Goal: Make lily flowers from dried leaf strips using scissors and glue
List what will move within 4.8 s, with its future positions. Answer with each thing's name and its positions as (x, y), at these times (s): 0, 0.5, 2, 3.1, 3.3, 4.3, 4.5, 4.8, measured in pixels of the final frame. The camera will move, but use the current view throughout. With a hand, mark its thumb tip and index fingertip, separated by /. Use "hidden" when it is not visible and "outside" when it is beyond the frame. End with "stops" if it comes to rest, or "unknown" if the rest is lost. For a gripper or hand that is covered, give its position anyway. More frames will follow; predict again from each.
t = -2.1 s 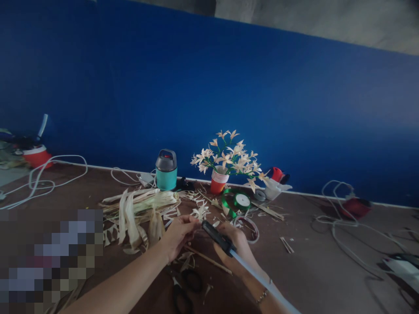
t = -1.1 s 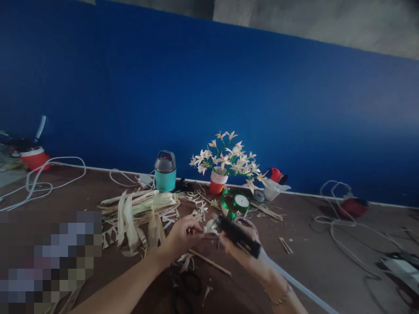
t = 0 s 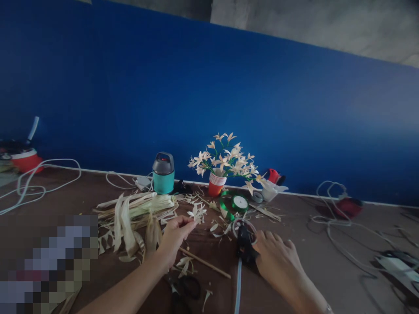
small dried-leaf petal: (214, 227) (211, 227) (199, 223) (200, 219) (198, 220) hidden hidden hidden
left hand: (197, 221)/(194, 226) (198, 221)/(194, 226) (199, 227)/(197, 231) (193, 224)/(196, 225) (191, 221)/(194, 223) (189, 225)/(195, 225) (191, 226)/(196, 225) (198, 227)/(200, 221)
right hand: (261, 251)/(251, 242) (218, 229)/(212, 227) (202, 221)/(203, 227) (206, 222)/(206, 215) (204, 223)/(202, 225) (199, 226)/(198, 232) (203, 223)/(204, 234) (208, 224)/(210, 232)

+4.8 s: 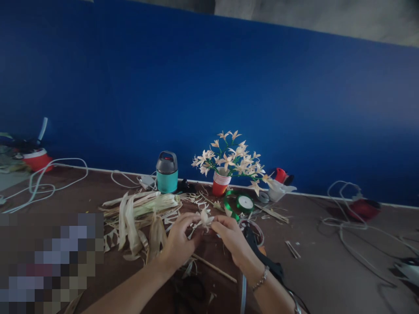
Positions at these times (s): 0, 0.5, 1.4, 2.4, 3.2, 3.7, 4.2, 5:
dried-leaf lily flower: (205, 221) (204, 224) (216, 244) (218, 255) (217, 250) (218, 245) (211, 231) (215, 242)
left hand: (201, 228)/(204, 221) (203, 229)/(204, 232) (212, 244)/(210, 247) (212, 253)/(215, 255) (212, 250)/(213, 251) (214, 248)/(212, 251) (208, 236)/(207, 242) (209, 240)/(211, 241)
right hand: (213, 224)/(214, 233) (212, 228)/(211, 235) (214, 231)/(214, 234) (229, 251)/(222, 254) (227, 243)/(219, 249) (224, 244)/(214, 244) (213, 234)/(209, 232) (222, 240)/(213, 241)

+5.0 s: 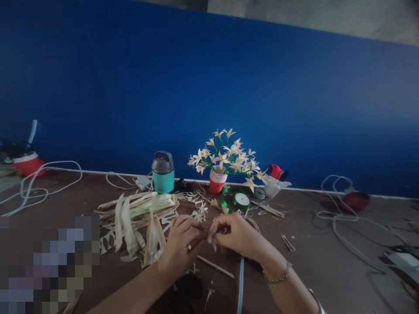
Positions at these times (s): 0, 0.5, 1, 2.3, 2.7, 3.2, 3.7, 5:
dried-leaf lily flower: (212, 240) (214, 246) (214, 248) (201, 228) (201, 230) (201, 231) (201, 230) (198, 227)
left hand: (205, 238)/(208, 238) (207, 241)/(210, 245) (209, 245)/(213, 248) (197, 229)/(199, 238) (199, 229)/(198, 237) (199, 228)/(199, 236) (199, 228)/(196, 239) (195, 224)/(195, 231)
right hand: (219, 237)/(210, 238) (222, 241)/(211, 244) (223, 244)/(213, 251) (210, 233)/(207, 235) (207, 235)/(208, 242) (207, 235)/(207, 240) (206, 234)/(205, 240) (202, 233)/(199, 238)

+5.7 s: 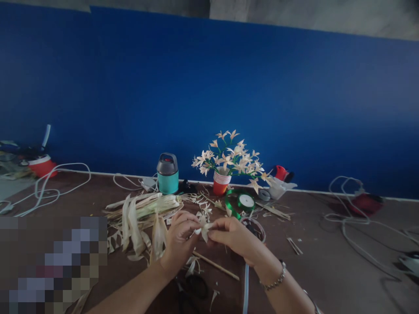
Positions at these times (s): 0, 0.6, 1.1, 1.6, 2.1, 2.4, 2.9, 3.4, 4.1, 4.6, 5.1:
dried-leaf lily flower: (204, 229) (208, 229) (211, 232) (211, 233) (211, 232) (207, 226) (205, 227) (203, 218) stops
left hand: (204, 228)/(204, 232) (205, 229)/(205, 232) (210, 234)/(207, 239) (210, 233)/(207, 238) (208, 233)/(207, 238) (204, 228)/(203, 234) (204, 229)/(203, 233) (201, 223)/(199, 228) (204, 226)/(202, 230) stops
right hand: (209, 235)/(206, 241) (213, 230)/(212, 235) (216, 229)/(214, 229) (214, 228)/(212, 227) (213, 227)/(211, 225) (212, 222)/(213, 229) (214, 227)/(215, 230) (213, 229)/(208, 222) (211, 225)/(208, 226) (211, 228)/(208, 230) (211, 228)/(206, 229)

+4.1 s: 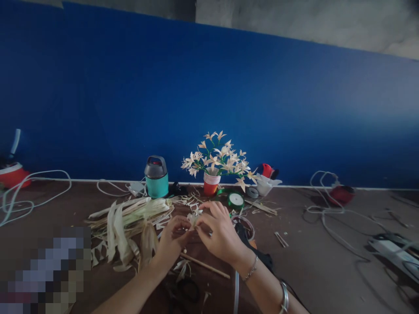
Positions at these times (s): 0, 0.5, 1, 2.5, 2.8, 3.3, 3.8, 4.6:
dried-leaf lily flower: (194, 221) (193, 223) (192, 222) (191, 225) (194, 229) (197, 234) (199, 236) (200, 240)
left hand: (194, 228)/(192, 232) (194, 230)/(192, 231) (193, 229)/(192, 233) (188, 227)/(188, 232) (189, 229)/(191, 234) (193, 231)/(194, 235) (194, 233)/(197, 236) (197, 236)/(198, 243)
right hand: (201, 226)/(198, 227) (201, 229)/(198, 232) (201, 229)/(196, 231) (202, 228)/(199, 229) (198, 224)/(199, 227) (200, 219)/(197, 219) (199, 222)/(198, 230) (201, 231)/(201, 231)

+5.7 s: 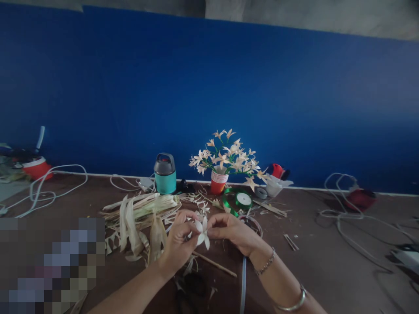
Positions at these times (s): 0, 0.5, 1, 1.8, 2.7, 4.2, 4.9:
dried-leaf lily flower: (203, 232) (204, 230) (203, 227) (198, 223) (211, 244) (206, 232) (201, 223)
left hand: (203, 231)/(201, 238) (206, 233)/(202, 238) (204, 232)/(201, 236) (193, 224)/(196, 230) (214, 248)/(211, 252) (208, 234)/(208, 239) (200, 226)/(200, 229)
right hand: (206, 233)/(207, 232) (209, 224)/(210, 228) (209, 222)/(211, 229) (200, 238)/(200, 236) (206, 235)/(206, 238) (209, 224)/(211, 232) (206, 228)/(208, 232)

